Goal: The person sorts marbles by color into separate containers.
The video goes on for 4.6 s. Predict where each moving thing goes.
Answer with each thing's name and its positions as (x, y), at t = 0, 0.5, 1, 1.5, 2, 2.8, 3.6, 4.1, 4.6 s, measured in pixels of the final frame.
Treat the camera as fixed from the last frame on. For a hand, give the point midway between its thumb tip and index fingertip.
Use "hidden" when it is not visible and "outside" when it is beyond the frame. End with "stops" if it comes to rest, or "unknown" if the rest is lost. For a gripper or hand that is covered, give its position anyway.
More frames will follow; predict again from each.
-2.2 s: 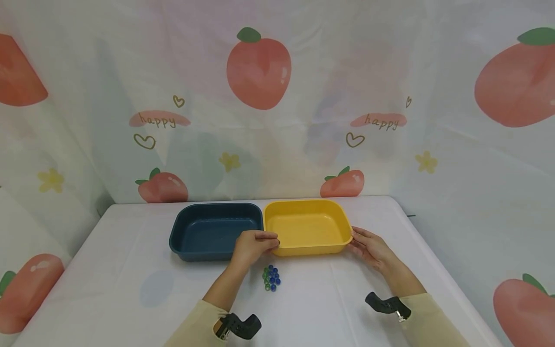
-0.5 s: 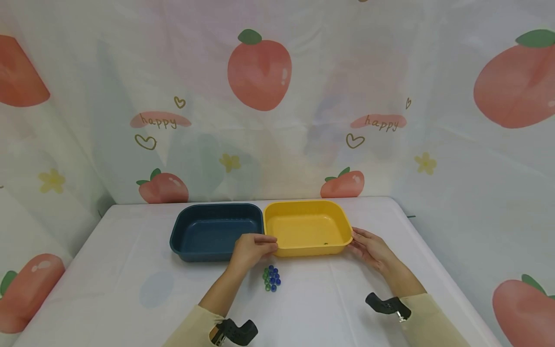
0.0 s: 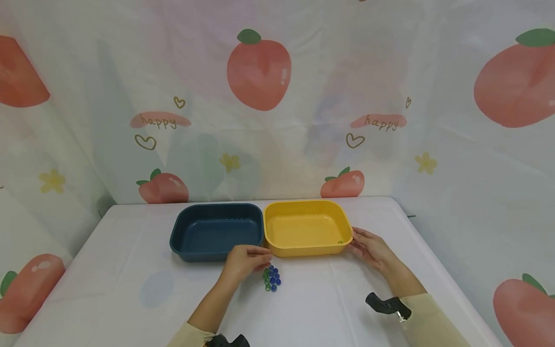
green glass marble: (265, 276) (265, 276) (265, 276) (265, 273) (265, 272) (264, 273) (265, 267) (271, 258) (274, 246)
left hand: (281, 254) (273, 266) (272, 269) (276, 271) (276, 272) (275, 273) (277, 267) (282, 258) (286, 247)

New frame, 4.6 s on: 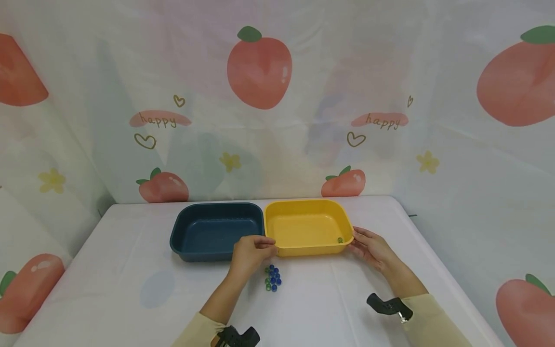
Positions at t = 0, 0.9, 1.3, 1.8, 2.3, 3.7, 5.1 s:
green glass marble: (275, 246) (280, 237) (282, 236) (283, 235) (337, 230) stops
left hand: (286, 246) (289, 234) (291, 233) (293, 233) (292, 237) (272, 271) (278, 270)

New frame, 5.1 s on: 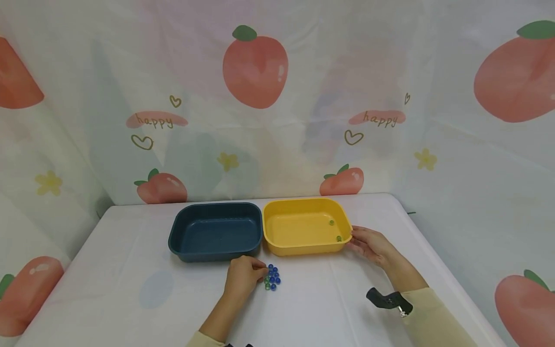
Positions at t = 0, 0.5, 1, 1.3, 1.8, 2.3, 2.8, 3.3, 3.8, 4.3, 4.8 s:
green glass marble: (266, 270) (266, 270) (265, 270) (265, 269) (266, 268) (266, 265) (273, 260) (280, 253) (284, 241) (285, 237) (326, 234)
left hand: (277, 270) (276, 270) (276, 269) (275, 269) (275, 268) (276, 265) (282, 260) (290, 252) (294, 241) stops

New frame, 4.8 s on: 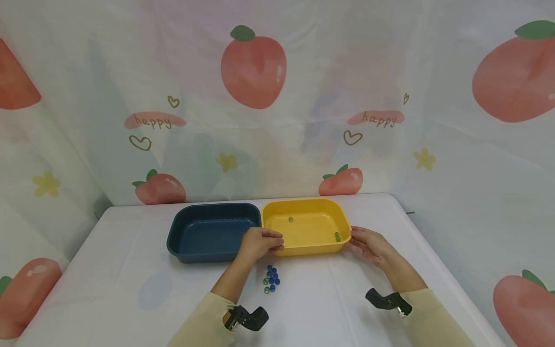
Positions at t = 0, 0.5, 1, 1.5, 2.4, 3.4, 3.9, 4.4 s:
left hand: (292, 238) (293, 240) (288, 246) (280, 258) (273, 273) (278, 279) (277, 279) (275, 275)

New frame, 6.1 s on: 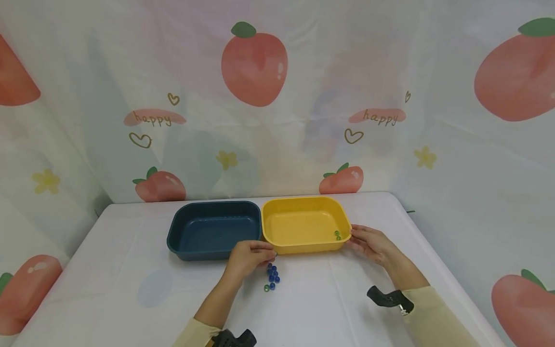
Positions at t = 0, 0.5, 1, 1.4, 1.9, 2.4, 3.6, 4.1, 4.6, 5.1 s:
green glass marble: (275, 254) (280, 245) (283, 239) (284, 236) (282, 242) hidden hidden hidden hidden hidden
left hand: (284, 250) (289, 242) (291, 237) (292, 232) (292, 231) (290, 235) (273, 269) (274, 279) (277, 283) (279, 286)

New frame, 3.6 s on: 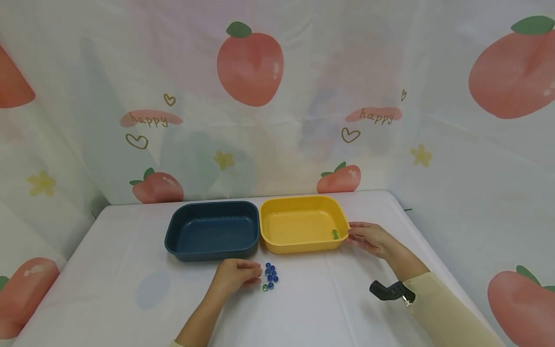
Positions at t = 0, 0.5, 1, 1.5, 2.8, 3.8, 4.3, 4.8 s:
green glass marble: (265, 287) (265, 287) (266, 286) (266, 284) (264, 279) (266, 261) (268, 253) (272, 242)
left hand: (271, 269) (272, 279) (275, 283) (277, 286) (273, 277) (275, 260) (279, 250) (281, 240)

